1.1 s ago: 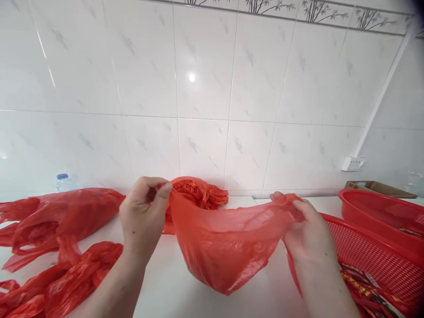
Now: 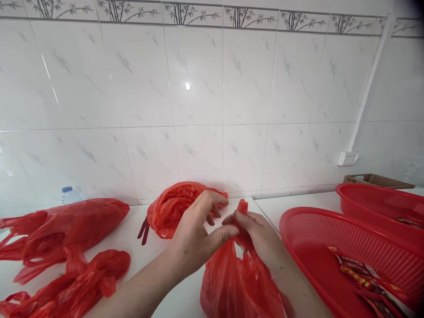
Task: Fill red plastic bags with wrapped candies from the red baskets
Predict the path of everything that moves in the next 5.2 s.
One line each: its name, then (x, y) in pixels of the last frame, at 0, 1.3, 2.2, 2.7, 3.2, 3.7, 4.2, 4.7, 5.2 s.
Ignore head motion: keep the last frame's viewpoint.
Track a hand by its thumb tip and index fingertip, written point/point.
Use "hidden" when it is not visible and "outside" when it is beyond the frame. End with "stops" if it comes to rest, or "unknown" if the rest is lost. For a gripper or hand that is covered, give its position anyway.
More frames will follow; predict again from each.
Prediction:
red plastic bag with candies: (235, 283) (231, 280) (234, 286) (237, 287) (153, 309) outside (70, 298) stops
left hand: (239, 229)/(234, 212) (217, 236)/(212, 243) (203, 306)/(199, 315) outside/(247, 270) unknown
right hand: (233, 210)/(227, 226) (228, 231)/(222, 232) (238, 234)/(236, 228) unknown

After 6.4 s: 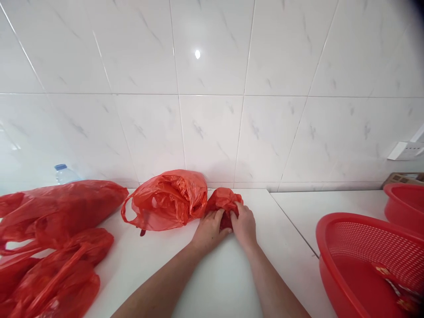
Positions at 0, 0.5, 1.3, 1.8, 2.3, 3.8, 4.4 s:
red plastic bag: (224, 205) (239, 200) (268, 246) (263, 247) (236, 229) (256, 255) (260, 260)
left hand: (229, 231)/(227, 211) (221, 206)/(217, 200) (239, 241)/(244, 239) (235, 248)/(240, 248) (230, 228)/(230, 242) (239, 247)/(242, 230) (227, 220)/(227, 232)
right hand: (233, 210)/(232, 203) (265, 213)/(259, 214) (291, 242)/(280, 237) (288, 245)/(297, 232) (257, 276)/(268, 262) (282, 245)/(280, 257) (256, 260)/(249, 247)

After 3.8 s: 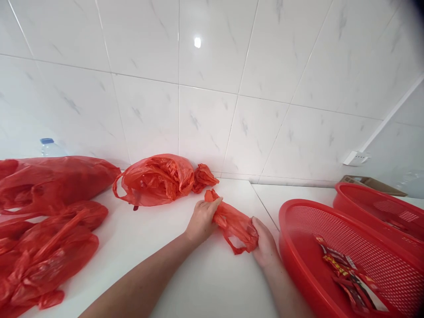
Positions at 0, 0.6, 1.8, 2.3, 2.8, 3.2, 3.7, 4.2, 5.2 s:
red plastic bag: (233, 224) (236, 228) (234, 234) (226, 232) (233, 243) (236, 249) (236, 248) (236, 248) (229, 251)
handful of wrapped candies: (346, 272) (346, 272) (346, 272) (346, 272) (346, 272) (337, 270) hidden hidden (230, 245)
left hand: (221, 219)/(224, 207) (213, 198)/(212, 207) (220, 206)/(222, 212) (215, 210)/(216, 207) (214, 220)/(218, 220) (216, 221)/(224, 218) stops
right hand: (253, 217)/(251, 226) (233, 228)/(228, 220) (235, 236)/(229, 221) (234, 262)/(226, 222) (290, 269)/(274, 232) (364, 310)/(329, 248) unknown

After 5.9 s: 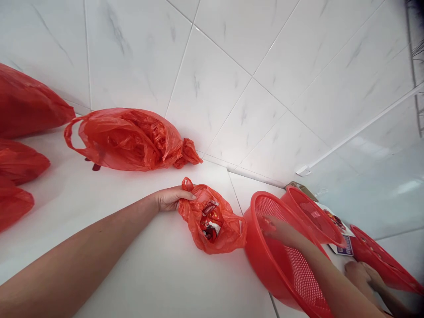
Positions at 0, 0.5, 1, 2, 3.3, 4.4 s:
red plastic bag: (212, 223) (212, 221) (212, 221) (207, 223) (183, 260) (184, 261)
few wrapped candies: hidden hidden (269, 218) (211, 213) hidden hidden
left hand: (197, 199)/(205, 197) (196, 198)/(203, 197) (196, 199)/(204, 196) (194, 200)/(202, 197) (206, 181)/(215, 182) (212, 204)/(212, 212)

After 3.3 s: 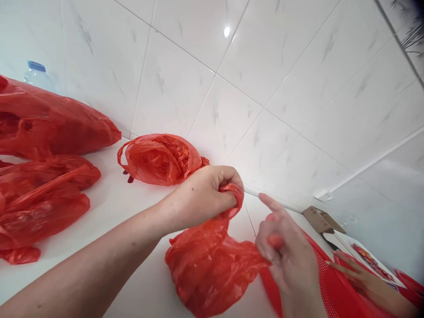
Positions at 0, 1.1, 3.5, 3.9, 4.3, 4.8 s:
red plastic bag: (212, 263) (210, 266) hidden (50, 185) stops
left hand: (229, 199)/(237, 201) (231, 221)/(231, 228) unknown
right hand: (279, 215)/(261, 200) (252, 228)/(245, 218) (236, 231)/(231, 231) (235, 234)/(230, 232) (228, 239)/(226, 228) (225, 232)/(227, 219)

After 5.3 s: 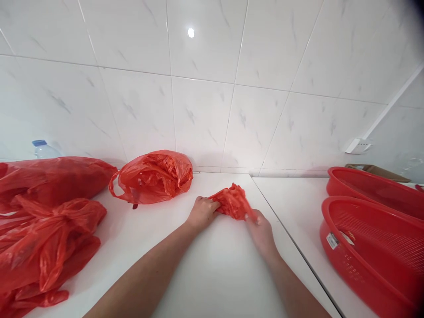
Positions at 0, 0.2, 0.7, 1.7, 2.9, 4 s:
red plastic bag: (237, 202) (266, 201) (261, 214) (249, 222) (252, 211) (248, 222)
crumpled red plastic bag: (222, 200) (210, 190) (205, 175) stops
left hand: (220, 210)/(218, 213) (204, 198)/(205, 198) (222, 209)/(218, 187) (211, 196)/(211, 196) (213, 196)/(209, 201) (224, 202)/(224, 202)
right hand: (248, 213)/(246, 211) (276, 210)/(277, 211) (275, 212)/(272, 213) (282, 213)/(286, 219) (271, 211)/(270, 211) (267, 220)/(267, 214)

